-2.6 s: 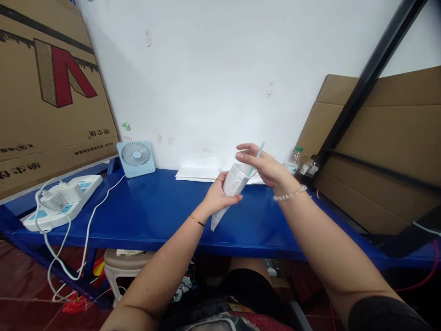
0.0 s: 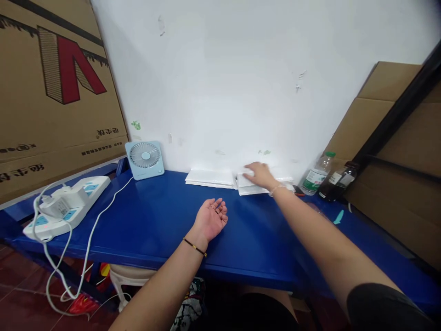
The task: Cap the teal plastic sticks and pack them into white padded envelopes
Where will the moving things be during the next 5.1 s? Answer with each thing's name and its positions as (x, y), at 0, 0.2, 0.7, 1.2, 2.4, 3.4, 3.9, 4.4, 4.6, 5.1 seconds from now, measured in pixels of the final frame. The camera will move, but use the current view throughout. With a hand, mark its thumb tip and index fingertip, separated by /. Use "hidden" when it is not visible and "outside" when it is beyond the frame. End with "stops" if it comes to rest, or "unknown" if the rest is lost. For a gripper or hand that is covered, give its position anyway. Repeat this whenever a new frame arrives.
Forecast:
white padded envelope: (210, 177) (210, 177) (219, 214) (235, 195) (192, 156) (181, 203) stops
bundle of teal plastic sticks: hidden hidden hidden hidden (250, 209) (255, 219) stops
left hand: (217, 200)/(220, 200) (212, 201)/(215, 201) (202, 189)/(205, 192) (221, 167)/(216, 167) (193, 131)/(183, 122) (240, 208)/(239, 208) (232, 201)/(232, 201) (236, 207)/(233, 208) (235, 204)/(232, 202) (241, 211)/(237, 212)
right hand: (246, 175)/(246, 168) (229, 183)/(229, 182) (253, 233)/(241, 230) (253, 236)/(250, 198) (252, 215)/(254, 217) (256, 209)/(255, 208) (260, 204)/(261, 205) (258, 210)/(259, 212) (266, 205)/(267, 206) (261, 217)/(262, 217)

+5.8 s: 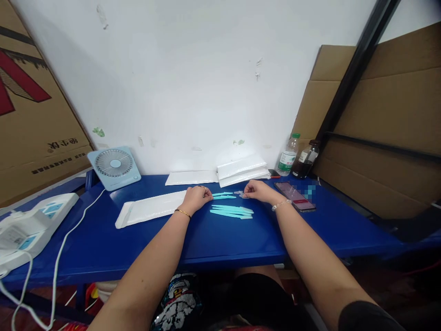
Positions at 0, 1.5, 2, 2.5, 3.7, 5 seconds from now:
left hand: (211, 197)/(210, 198) (224, 208)/(221, 205) (219, 200)/(217, 202) (224, 204)/(219, 203) (224, 211)/(224, 214) (220, 204)/(220, 202)
right hand: (244, 196)/(246, 196) (242, 212)/(244, 211) (239, 201)/(240, 201) (244, 214)/(245, 212) (246, 213)/(246, 213) (244, 202)/(240, 201)

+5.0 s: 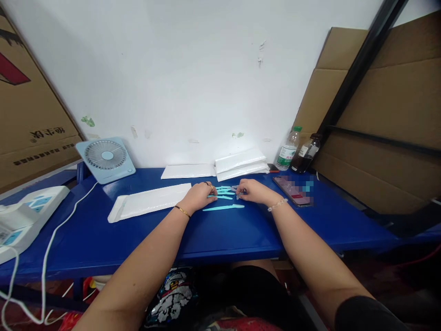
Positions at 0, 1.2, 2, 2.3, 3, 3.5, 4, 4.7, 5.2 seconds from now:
left hand: (217, 198)/(217, 196) (213, 199)/(211, 200) (218, 203)/(215, 203) (216, 195)/(215, 191) (213, 192)/(213, 195) (215, 193)/(215, 191) (212, 190)/(211, 195) (215, 189)/(216, 193) (217, 196)/(218, 195)
right hand: (241, 197)/(237, 196) (235, 211)/(233, 208) (233, 201)/(231, 202) (245, 188)/(247, 189) (247, 200)/(245, 197) (244, 198)/(244, 198) (240, 187)/(240, 186) (236, 190)/(235, 190) (237, 193)/(233, 191)

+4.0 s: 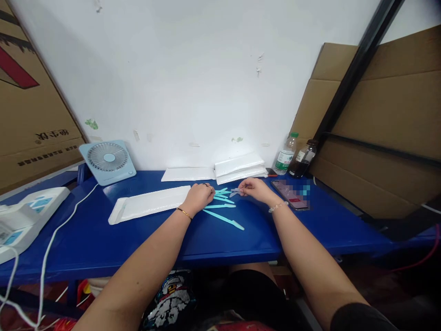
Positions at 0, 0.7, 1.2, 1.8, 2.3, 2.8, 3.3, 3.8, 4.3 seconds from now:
right hand: (240, 191)/(239, 190) (236, 194)/(235, 193) (236, 196)/(233, 194) (238, 188)/(239, 186) (236, 189)/(237, 186) (235, 189)/(237, 186) (246, 189)/(242, 188) (242, 193)/(242, 192) (241, 182)/(239, 180)

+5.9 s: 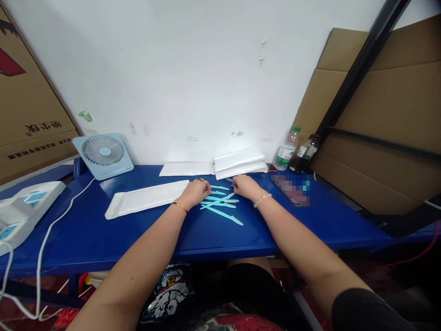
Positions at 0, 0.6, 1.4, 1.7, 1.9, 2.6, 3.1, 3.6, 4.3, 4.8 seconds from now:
bundle of teal plastic sticks: (220, 201) (220, 201) (220, 201) (220, 201) (220, 201) (220, 201) (220, 201) (223, 206) (227, 191) (229, 202)
left hand: (211, 192)/(209, 193) (213, 183)/(211, 185) (211, 186)/(214, 183) (208, 190)/(209, 192) (208, 190)/(208, 192) (210, 186)/(209, 187) (212, 188)/(211, 189) (221, 213)/(220, 202) (227, 202)/(225, 198) (239, 219)/(239, 219)
right hand: (236, 187)/(234, 188) (239, 173)/(241, 176) (234, 180)/(231, 177) (239, 184)/(233, 182) (242, 188)/(239, 187) (235, 178)/(238, 180) (231, 181)/(232, 183) (226, 215)/(221, 204) (227, 194)/(224, 174) (214, 214)/(211, 192)

